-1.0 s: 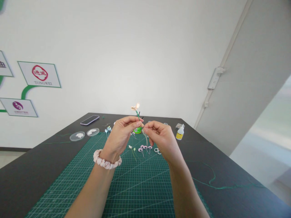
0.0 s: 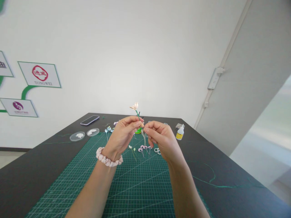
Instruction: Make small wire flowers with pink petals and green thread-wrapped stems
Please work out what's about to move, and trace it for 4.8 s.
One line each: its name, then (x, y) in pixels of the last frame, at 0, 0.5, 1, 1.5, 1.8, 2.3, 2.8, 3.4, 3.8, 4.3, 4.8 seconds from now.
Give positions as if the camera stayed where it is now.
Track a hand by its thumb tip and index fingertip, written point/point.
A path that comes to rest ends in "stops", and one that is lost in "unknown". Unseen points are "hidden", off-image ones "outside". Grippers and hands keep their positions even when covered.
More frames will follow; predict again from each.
long green thread: (209, 183) (215, 181) (215, 179) (211, 180) (210, 180) (210, 180) (210, 181) (211, 181) (213, 179) (214, 175) (211, 177)

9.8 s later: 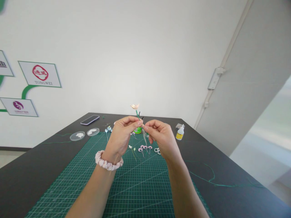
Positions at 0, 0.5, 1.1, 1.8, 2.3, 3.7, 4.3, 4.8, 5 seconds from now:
pink wire flower with green-wrapped stem: (138, 116) (137, 117) (138, 117) (145, 120) (148, 150) (152, 131) (146, 128) (147, 129) (151, 132)
long green thread: (209, 182) (213, 182) (212, 184) (224, 198) outside (215, 188) (212, 187) stops
left hand: (144, 123)/(141, 122) (144, 123)/(142, 126) (144, 124)/(143, 126) (144, 126)/(148, 126) (144, 149)/(150, 155) (150, 132)/(153, 136) (144, 126)/(146, 130) (146, 128)/(147, 132) (149, 132)/(151, 135)
right hand: (142, 125)/(144, 130) (142, 130)/(143, 133) (141, 131)/(145, 136) (148, 131)/(151, 135) (146, 151)/(150, 153) (154, 129)/(151, 134) (143, 130)/(146, 133) (150, 130)/(148, 134) (152, 127)/(151, 130)

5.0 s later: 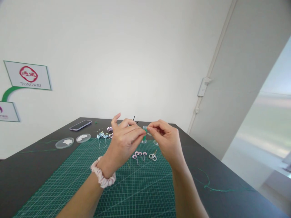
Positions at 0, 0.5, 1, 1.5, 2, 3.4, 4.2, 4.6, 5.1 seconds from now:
pink wire flower with green-wrapped stem: (147, 133) (143, 128) (146, 132) (144, 129) (145, 131) (145, 132) (148, 135) (141, 125) (146, 135)
long green thread: (207, 187) (207, 188) (208, 187) (206, 187) (209, 186) (212, 181) (213, 173) (213, 179) (210, 173)
left hand: (145, 132)/(147, 136) (141, 127)/(142, 131) (144, 131)/(146, 135) (141, 128)/(144, 132) (143, 130)/(145, 134) (142, 129)/(144, 133) (145, 134)/(145, 138) (138, 125)/(140, 128) (143, 133)/(145, 137)
right hand: (149, 128)/(147, 131) (144, 133)/(145, 137) (148, 128)/(147, 132) (145, 132)/(145, 135) (149, 130)/(148, 134) (147, 131)/(150, 134) (147, 130)/(148, 133) (139, 137)/(139, 142) (150, 132)/(149, 137)

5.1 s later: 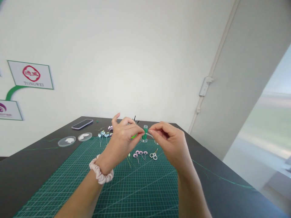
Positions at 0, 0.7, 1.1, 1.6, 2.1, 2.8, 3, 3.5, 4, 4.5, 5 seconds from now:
pink wire flower with green-wrapped stem: (145, 133) (143, 126) (142, 128) (150, 138) (143, 124) (149, 140) (151, 142) (146, 130) (146, 129) (147, 134) (145, 132)
long green thread: (209, 171) (210, 174) (208, 179) (210, 182) (212, 176) (207, 183) (208, 181) (210, 179) (207, 186) (209, 190) (219, 194)
left hand: (142, 132)/(144, 136) (140, 125)/(142, 129) (140, 128)/(142, 131) (146, 135)/(148, 139) (139, 124)/(141, 128) (146, 137)/(147, 141) (148, 139)/(148, 144) (142, 129)/(143, 133) (142, 129)/(143, 132) (145, 135)/(144, 139) (145, 133)/(142, 137)
right hand: (150, 130)/(148, 135) (138, 132)/(142, 139) (144, 136)/(144, 145) (148, 125)/(148, 130) (139, 139)/(142, 145) (153, 131)/(153, 138) (150, 128)/(152, 134) (144, 131)/(148, 138) (142, 140)/(145, 147) (142, 143)/(146, 151) (151, 140)/(149, 126)

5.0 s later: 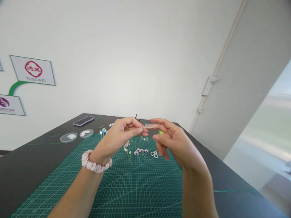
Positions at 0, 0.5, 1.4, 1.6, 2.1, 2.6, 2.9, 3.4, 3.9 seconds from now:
pink wire flower with green-wrapped stem: (144, 128) (136, 125) (143, 124) (143, 125) (149, 134) (151, 136) (149, 129) (143, 120) (149, 131)
long green thread: (218, 191) (208, 175) (213, 166) (212, 171) (213, 175) (208, 174) (208, 172) (219, 172) (214, 178)
left hand: (144, 129)/(141, 133) (140, 123)/(138, 126) (138, 122)/(140, 127) (140, 122)/(141, 128) (147, 132)/(147, 135) (149, 133)/(150, 138) (146, 126)/(149, 131) (139, 118)/(142, 123) (147, 129)/(150, 134)
right hand: (150, 135)/(148, 122) (145, 129)/(145, 134) (149, 132)/(146, 141) (149, 133)/(146, 140) (152, 126)/(151, 133) (151, 121)/(150, 126) (144, 124)/(145, 127) (143, 131)/(143, 137) (153, 126)/(149, 131)

